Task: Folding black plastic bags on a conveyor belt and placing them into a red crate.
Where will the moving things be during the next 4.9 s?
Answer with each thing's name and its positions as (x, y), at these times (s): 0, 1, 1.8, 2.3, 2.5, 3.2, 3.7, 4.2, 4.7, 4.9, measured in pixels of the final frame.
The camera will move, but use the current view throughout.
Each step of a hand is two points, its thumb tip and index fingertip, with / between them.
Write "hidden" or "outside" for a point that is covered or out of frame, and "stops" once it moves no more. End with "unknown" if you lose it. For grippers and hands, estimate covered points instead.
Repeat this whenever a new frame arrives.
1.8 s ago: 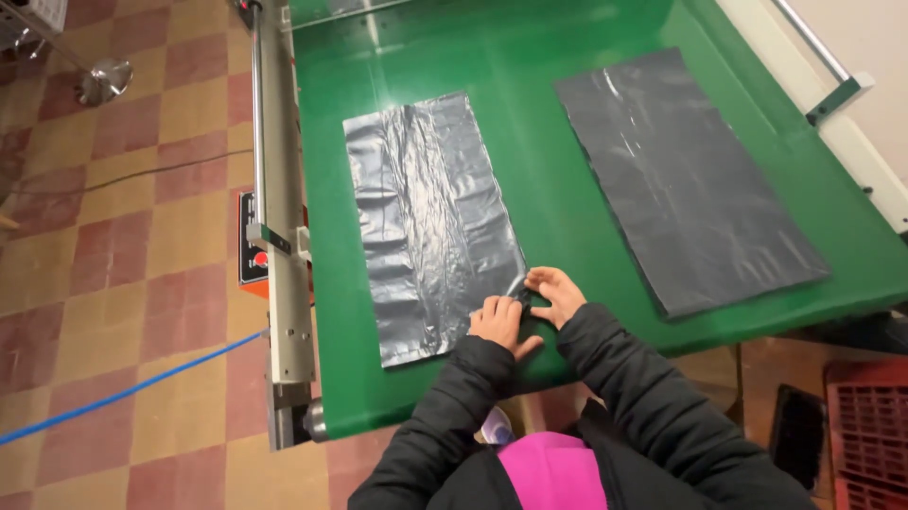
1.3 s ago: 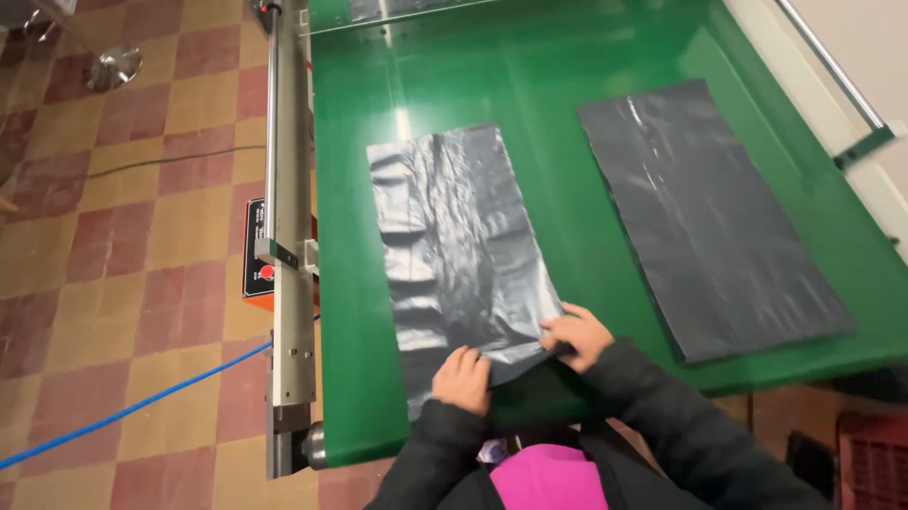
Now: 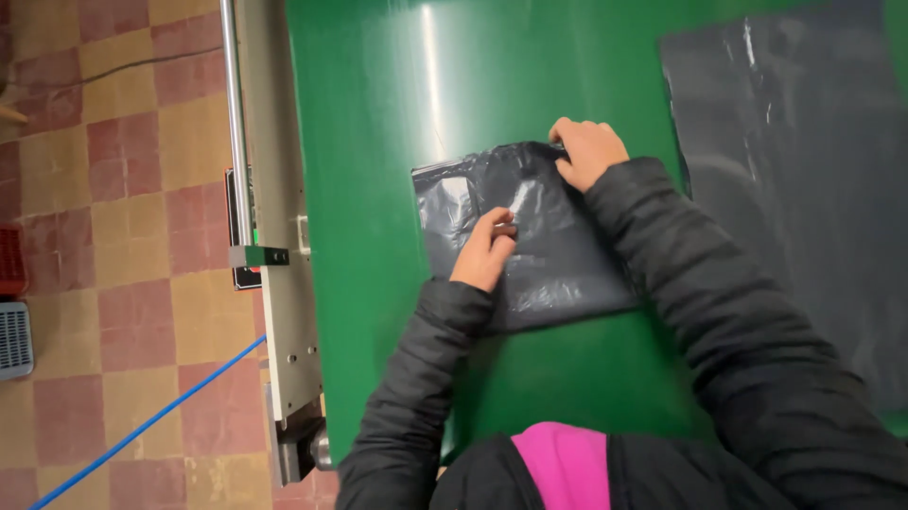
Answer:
black plastic bag: (525, 241) (582, 280) (558, 285) (605, 287) stops
black plastic bag: (802, 198) (802, 198) (802, 198) (814, 195) (817, 206) (818, 187) (798, 181) (831, 189) (880, 199) (887, 235)
left hand: (500, 227)/(499, 206) (506, 327)/(503, 328) (524, 278)/(503, 276) (753, 359)/(774, 331) (759, 346)/(770, 339) (702, 112)/(721, 122) (780, 167)/(751, 130) (674, 159)/(695, 155) (765, 260)/(768, 257) (819, 277)/(815, 264)
right hand: (563, 163)/(565, 145) (582, 347)/(569, 321) (611, 317)/(605, 303) (773, 356)/(781, 326) (829, 373)/(844, 329) outside (875, 72)/(877, 45) outside (845, 289)/(851, 251) (813, 309)/(808, 288)

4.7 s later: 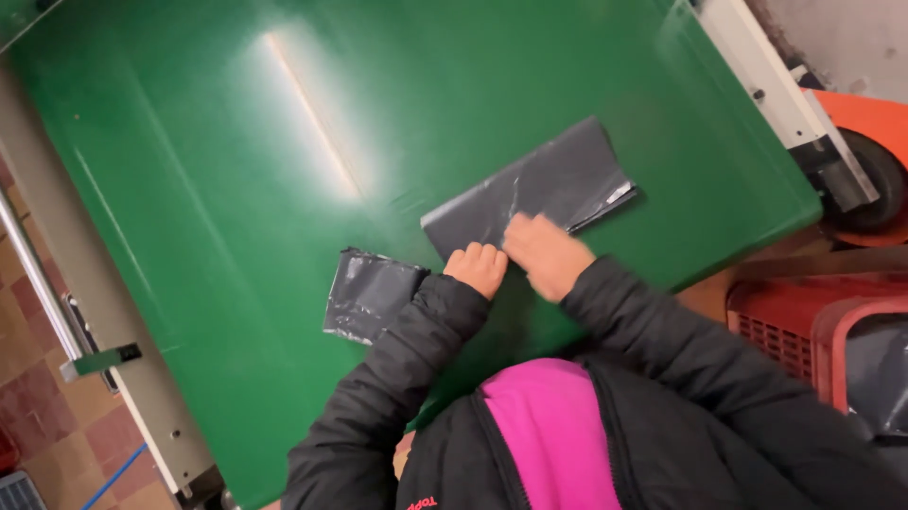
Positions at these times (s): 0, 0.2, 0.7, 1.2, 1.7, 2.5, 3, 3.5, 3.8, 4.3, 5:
black plastic bag: (372, 296) (372, 296) (372, 296) (366, 303) (420, 342) hidden hidden hidden hidden hidden hidden
black plastic bag: (532, 195) (552, 218) (547, 226) (376, 280) (437, 341) outside (854, 503) hidden hidden hidden hidden
black plastic bag: hidden hidden hidden hidden hidden hidden (340, 323) (228, 331) (213, 359) (241, 407) (286, 286)
left hand: (495, 265)/(492, 262) (522, 266)/(520, 256) (507, 213)/(490, 205) (351, 277)/(328, 265) (416, 327)/(402, 315) (580, 409)/(588, 396) (533, 415)/(534, 403) (326, 434)/(290, 412) (327, 447)/(305, 425) outside (203, 251)/(191, 247)
right hand: (530, 270)/(516, 242) (538, 288)/(526, 275) (569, 248)/(567, 246) (407, 293)/(415, 266) (449, 349)/(482, 300) outside (794, 470)/(815, 476) (707, 456)/(710, 429) (383, 446)/(355, 406) (421, 435)/(405, 430) (322, 196)/(327, 186)

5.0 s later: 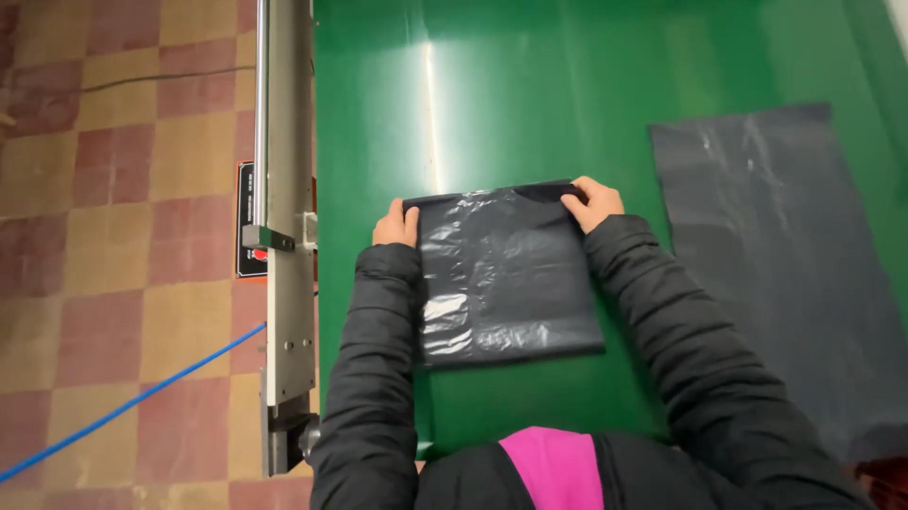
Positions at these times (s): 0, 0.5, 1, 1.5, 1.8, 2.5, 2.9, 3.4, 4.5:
black plastic bag: (506, 276) (501, 247) (512, 275) (545, 317) (531, 333) (538, 342) stops
black plastic bag: (780, 269) (780, 269) (780, 269) (780, 269) (780, 269) (780, 269) (694, 256) (712, 276) (745, 245)
left hand: (416, 208)/(402, 200) (482, 239)/(466, 215) (388, 253)/(426, 243) (469, 358)/(461, 360) (496, 305)/(500, 313) (638, 423)/(668, 381) (699, 411)/(722, 404) (656, 236)/(668, 232) (642, 213)/(678, 218)
right hand: (563, 196)/(569, 187) (543, 186)/(544, 176) (580, 306)/(576, 303) (516, 382)/(502, 351) (522, 382)/(509, 369) (677, 430)/(664, 407) (724, 424)/(725, 404) (856, 244)/(859, 221) (906, 279)/(895, 265)

